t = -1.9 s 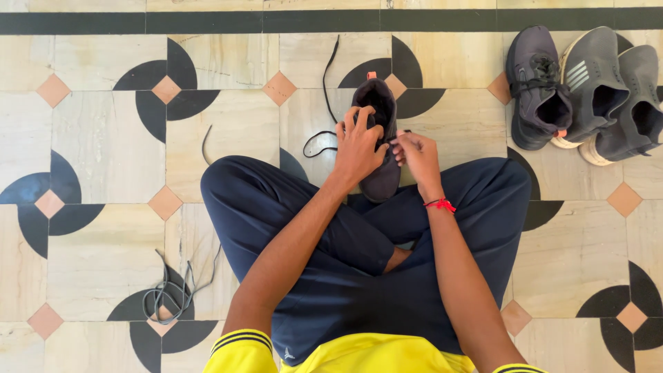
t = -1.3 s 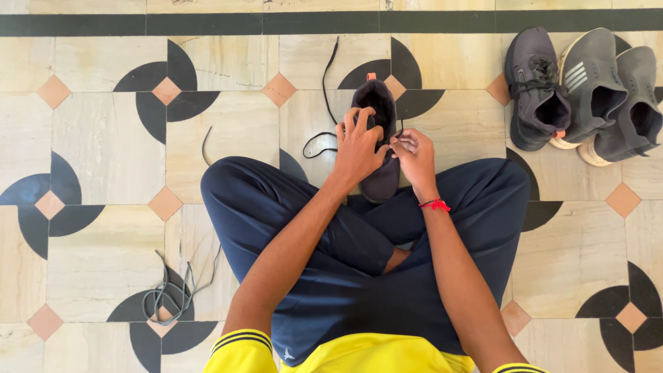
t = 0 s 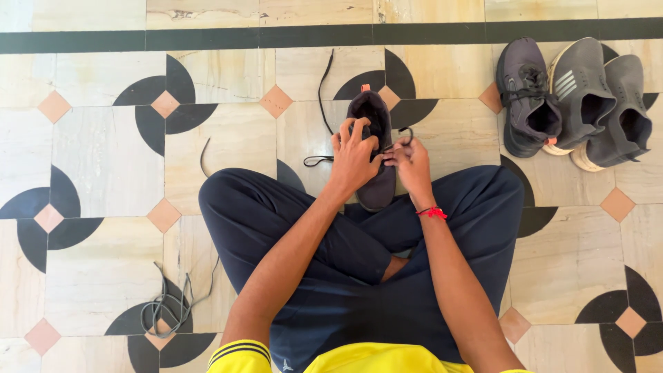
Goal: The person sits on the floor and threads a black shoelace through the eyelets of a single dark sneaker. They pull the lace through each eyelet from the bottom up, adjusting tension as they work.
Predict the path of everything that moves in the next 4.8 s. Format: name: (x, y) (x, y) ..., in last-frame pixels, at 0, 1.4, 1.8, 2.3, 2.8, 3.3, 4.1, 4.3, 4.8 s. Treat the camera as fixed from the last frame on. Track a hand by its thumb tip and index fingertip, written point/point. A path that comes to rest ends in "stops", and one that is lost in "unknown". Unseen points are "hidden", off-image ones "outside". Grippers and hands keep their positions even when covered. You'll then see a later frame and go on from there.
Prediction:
right hand: (397, 145)/(395, 144) (388, 150)/(387, 148) (392, 149)/(390, 147) (391, 147)/(390, 149) (396, 148)/(391, 146) (410, 141)/(405, 142) (390, 150)/(388, 148) (399, 143)/(397, 146) (390, 150)/(388, 148)

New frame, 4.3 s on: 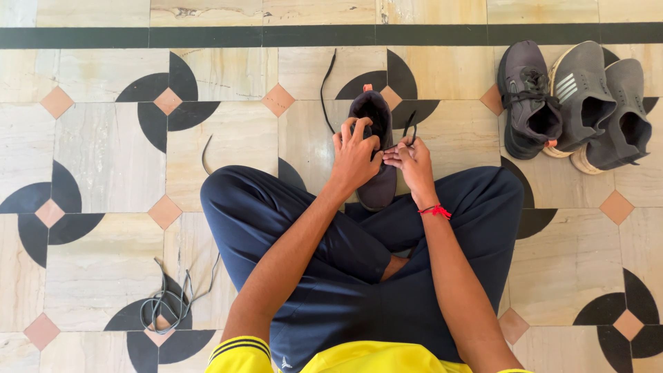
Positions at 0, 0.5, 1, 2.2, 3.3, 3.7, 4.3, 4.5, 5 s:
left hand: (379, 156)/(375, 151) (379, 160)/(376, 151) (374, 170)/(371, 149) (371, 153)/(375, 147) (375, 150)/(375, 146) stops
right hand: (400, 144)/(397, 146) (390, 150)/(389, 148) (403, 143)/(400, 144) (400, 144)/(397, 144) (398, 144)/(397, 147) (389, 153)/(389, 150) (405, 144)/(402, 147) (404, 144)/(401, 146) (391, 151)/(390, 149)

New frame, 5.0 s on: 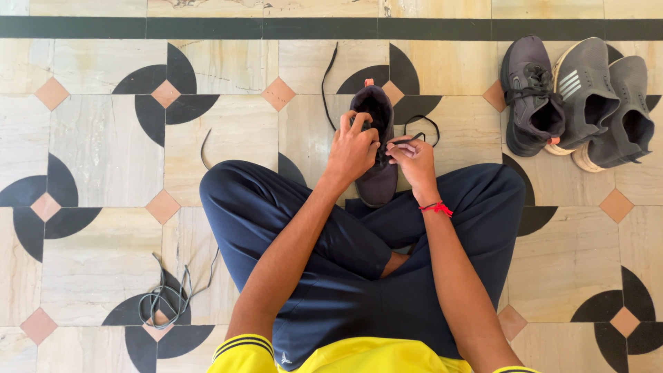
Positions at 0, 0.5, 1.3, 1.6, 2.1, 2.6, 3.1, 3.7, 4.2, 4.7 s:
left hand: (375, 145)/(375, 141) (375, 145)/(375, 141) (376, 147)/(375, 142) (376, 146)/(375, 142) (362, 141)/(373, 135) (371, 137)/(372, 125) (371, 143)/(370, 128) (382, 147)/(378, 145) (380, 143)/(379, 143) (373, 136)/(376, 136)
right hand: (390, 147)/(389, 145) (401, 142)/(401, 136) (396, 144)/(395, 144) (416, 137)/(414, 140) (422, 133)/(421, 130) (390, 143)/(389, 148) (401, 138)/(398, 142) (395, 139)/(393, 142) (400, 137)/(395, 142) (403, 139)/(401, 145)

